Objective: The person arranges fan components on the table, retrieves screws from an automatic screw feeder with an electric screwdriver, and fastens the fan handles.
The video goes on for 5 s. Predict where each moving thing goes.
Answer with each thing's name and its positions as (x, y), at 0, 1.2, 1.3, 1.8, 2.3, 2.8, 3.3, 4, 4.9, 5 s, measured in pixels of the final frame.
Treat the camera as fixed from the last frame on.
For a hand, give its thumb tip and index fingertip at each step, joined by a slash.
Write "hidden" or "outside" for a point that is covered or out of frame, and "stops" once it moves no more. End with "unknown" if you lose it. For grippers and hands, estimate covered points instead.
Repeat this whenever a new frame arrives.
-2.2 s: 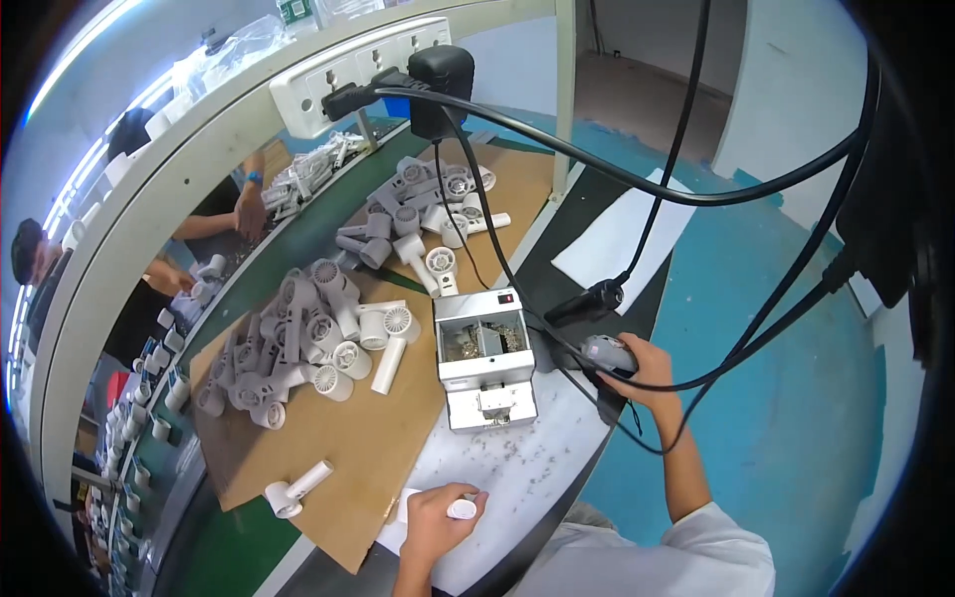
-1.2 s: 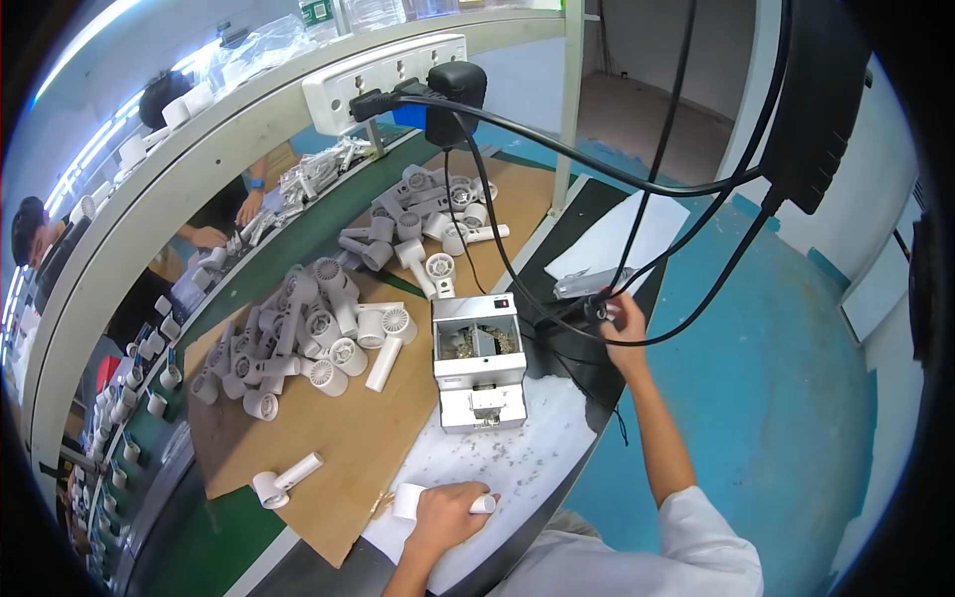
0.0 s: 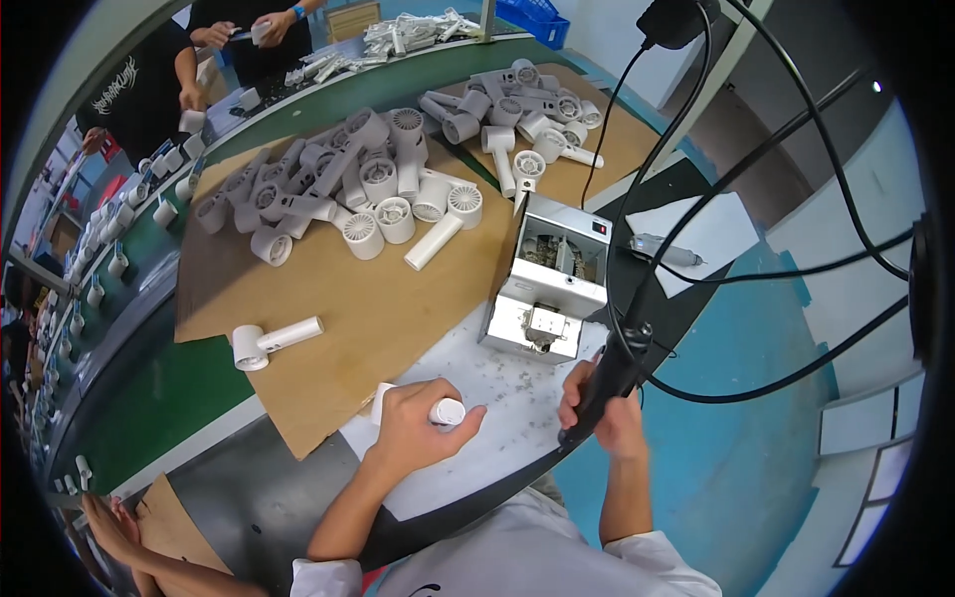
black electric screwdriver: (609, 379) (569, 279) (564, 274) (545, 297) (506, 363) (513, 370) (544, 371) (572, 304) (547, 368) (544, 367)
left hand: (475, 411)/(454, 412) (448, 407)/(454, 419) (443, 404)/(452, 418) (428, 396)/(444, 416) (442, 401)/(451, 419) (442, 398)/(456, 418) (454, 402)/(469, 419) (449, 405)/(458, 426) (467, 413)/(466, 425) (469, 413)/(467, 424)
right hand: (590, 403)/(577, 375) (677, 327)/(606, 282) (672, 321)/(597, 279) (674, 319)/(602, 305) (673, 403)/(600, 391) (665, 421)/(603, 400) (695, 405)/(636, 381) (687, 377)/(622, 308) (698, 396)/(637, 377) (698, 395)/(636, 376)

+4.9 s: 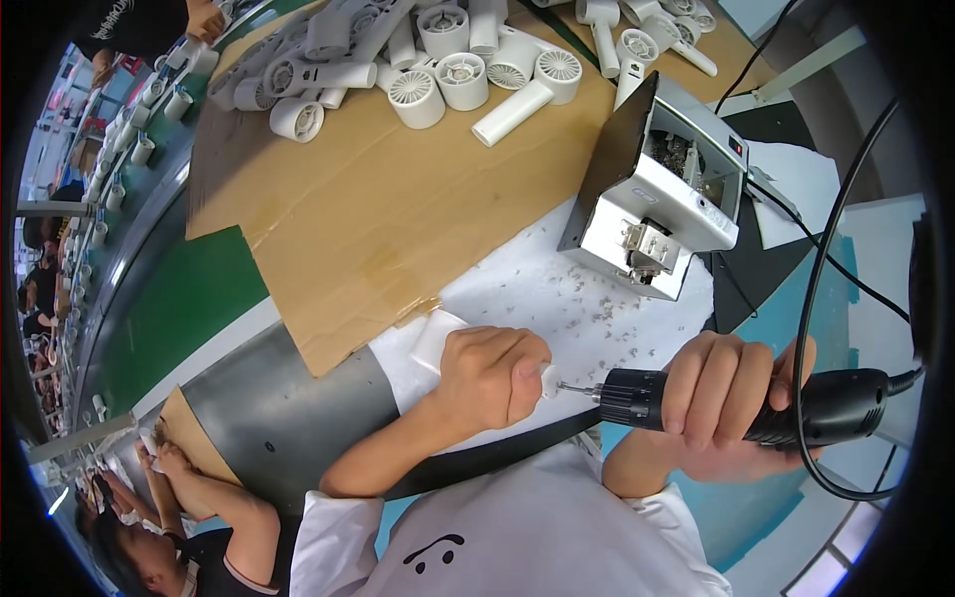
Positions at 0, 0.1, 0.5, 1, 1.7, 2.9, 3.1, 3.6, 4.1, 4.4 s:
black electric screwdriver: (746, 406) (746, 406) (727, 403) (752, 424) (771, 328) (725, 406) (719, 400) (765, 375) (742, 400) (705, 398)
white handheld fan: (477, 358) (477, 359) (477, 357) (506, 372) (445, 354) (456, 374) (455, 374) (315, 331) (239, 291) (121, 448)
left hand: (538, 353)/(531, 365) (540, 354)/(533, 363) (538, 350)/(535, 362) (570, 405)/(571, 398) (493, 334)/(514, 337) (531, 349)/(517, 375) (529, 350)/(513, 379) (330, 273)/(334, 296) (270, 232)/(269, 237) (367, 259)/(366, 252)
right hand: (828, 443)/(783, 393) (829, 444)/(785, 393) (810, 446)/(752, 394) (824, 457)/(780, 421) (802, 420)/(768, 294) (820, 424)/(754, 402) (812, 413)/(740, 401) (817, 412)/(787, 354) (757, 433)/(756, 364) (686, 418)/(697, 362)

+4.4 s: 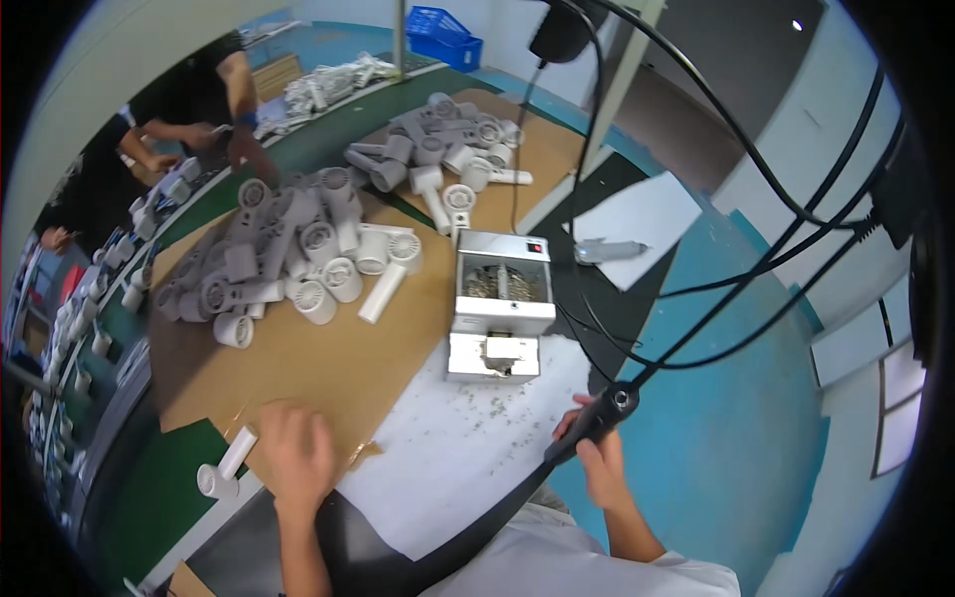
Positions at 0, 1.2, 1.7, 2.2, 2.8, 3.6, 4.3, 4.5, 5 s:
black electric screwdriver: (594, 421) (581, 397) (607, 361) (599, 375) (617, 402) (616, 406) (622, 399) (614, 406) (605, 406)
white handheld fan: hidden hidden hidden hidden hidden (207, 491) (209, 494) (221, 489) (224, 478)
white handheld fan: hidden hidden (354, 466) (384, 550) stops
pile of white handheld fans: (286, 254) (296, 269) (324, 284) (341, 299) (331, 357) (323, 360) (321, 344) stops
left hand: (310, 424)/(307, 419) (280, 266)/(259, 226) (312, 281)/(299, 271) (359, 230)/(356, 205) (286, 278)/(279, 257) (256, 319)/(236, 309) (197, 474)/(190, 461) (213, 474)/(198, 460) (254, 509)/(222, 494)
right hand: (580, 441)/(577, 403) (592, 414)/(572, 383) (620, 368)/(601, 343) (600, 377)/(594, 352) (616, 414)/(606, 381) (636, 410)/(610, 369) (647, 401)/(618, 337) (637, 413)/(606, 349) (617, 415)/(586, 367)

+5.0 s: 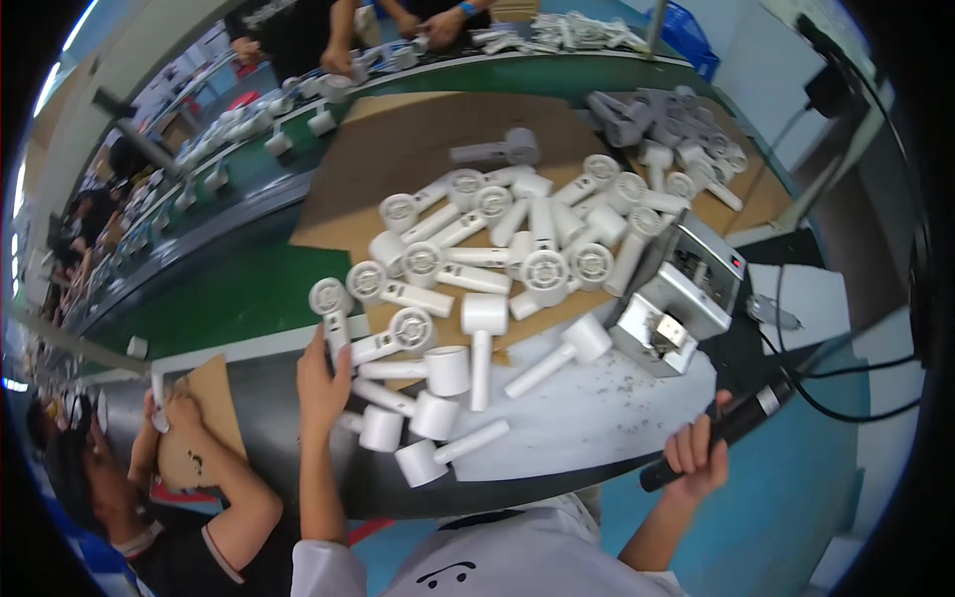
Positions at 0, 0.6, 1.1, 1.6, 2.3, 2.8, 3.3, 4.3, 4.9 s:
black electric screwdriver: (721, 431) (760, 337) (735, 312) (734, 312) (743, 391) (747, 378) (745, 329) (738, 320) (737, 359)
white handheld fan: (333, 310) (341, 296) (304, 293) (553, 432) (565, 423) stops
left hand: (343, 351)/(320, 323) (339, 330)/(340, 306) (301, 297)/(295, 283) (609, 438)/(583, 437) (617, 420)/(604, 426) (628, 429)/(634, 410) (627, 413)/(610, 412) (618, 410)/(597, 424) (620, 420)/(607, 426)
right hand: (725, 445)/(726, 388) (750, 314)/(769, 291) (695, 300)/(723, 269) (686, 295)/(729, 264) (758, 385)/(783, 350) (748, 376)/(784, 305) (701, 299)/(749, 279) (696, 295)/(734, 275) (731, 355)/(764, 305)

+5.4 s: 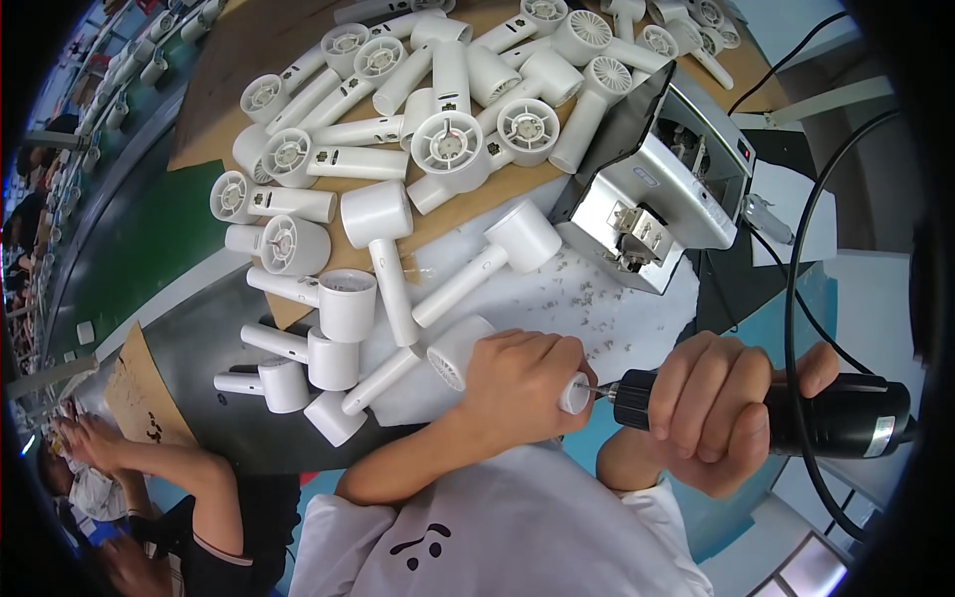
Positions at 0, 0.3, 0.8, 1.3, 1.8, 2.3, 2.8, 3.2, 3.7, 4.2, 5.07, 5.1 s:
black electric screwdriver: (764, 410) (771, 398) (769, 267) (764, 325) (754, 426) (761, 437) (775, 333) (768, 275) (734, 255) (703, 406) (761, 263) (760, 262)
white handheld fan: (504, 369) (507, 366) (502, 361) (496, 365) (506, 370) (509, 391) (164, 274) (103, 368) stops
white handheld fan: (355, 401) (355, 401) (355, 401) (355, 401) (355, 401) (355, 401) (355, 401) (353, 399) (448, 403) (448, 397) (443, 392) (443, 391)
left hand: (579, 387)/(570, 375) (579, 386)/(569, 377) (569, 381)/(565, 380) (568, 376)/(563, 377) (564, 389)/(564, 381) (576, 407)/(572, 391) (184, 261)/(176, 232) (413, 377)/(397, 347) (519, 384)/(491, 409) (522, 383)/(501, 398) (516, 386)/(502, 387) (516, 387)/(501, 387)
right hand: (767, 411)/(815, 365) (745, 424)/(807, 378) (703, 208)/(759, 194) (756, 314)/(803, 258) (747, 439)/(802, 392) (778, 458)/(844, 386) (750, 290)/(807, 261) (713, 218)/(775, 201) (693, 226)/(733, 180) (695, 414)/(756, 363) (706, 209)/(761, 198) (699, 203)/(754, 191)

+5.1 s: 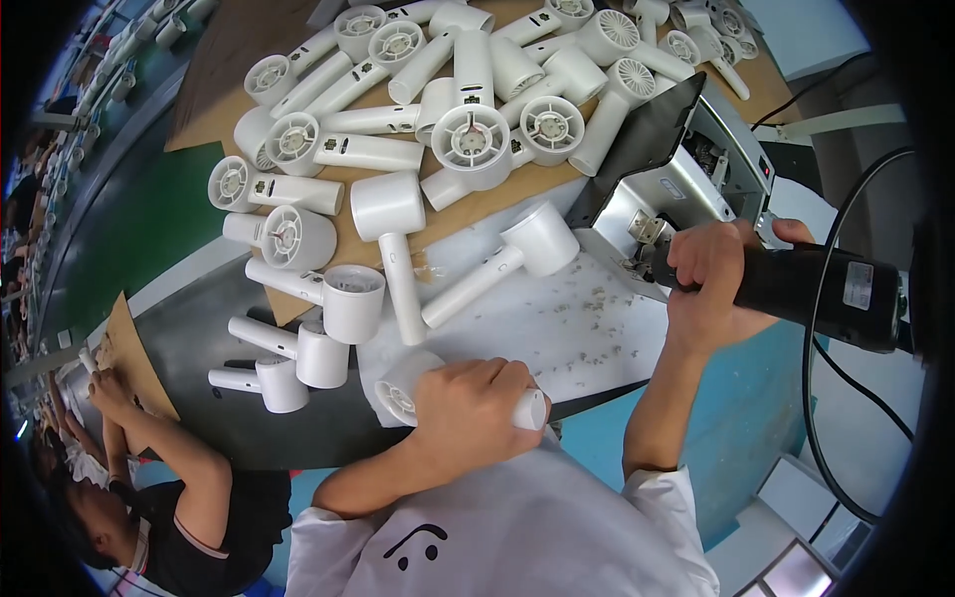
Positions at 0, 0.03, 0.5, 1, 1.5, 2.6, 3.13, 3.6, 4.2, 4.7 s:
black electric screwdriver: (779, 284) (778, 282) (751, 390) (718, 414) (780, 352) (765, 303) (739, 467) (735, 470) (729, 463) (727, 470)
white handheld fan: (455, 398) (455, 398) (452, 398) (456, 401) (203, 388) (145, 273) stops
white handheld fan: (510, 258) (510, 258) (510, 258) (510, 258) (510, 258) (466, 391) (480, 386) stops
left hand: (525, 391)/(511, 392) (525, 391)/(511, 392) (526, 382)/(508, 390) (532, 393)/(517, 388) (210, 357)/(191, 349) (523, 387)/(501, 378) (557, 381)/(534, 399) stops
right hand: (730, 226)/(783, 219) (723, 220)/(777, 212) (752, 380)/(797, 337) (702, 414)/(751, 374) (767, 335)/(822, 285) (747, 278)/(785, 251) (739, 495)/(797, 435) (736, 498)/(813, 421) (718, 487)/(804, 410) (728, 495)/(829, 413)

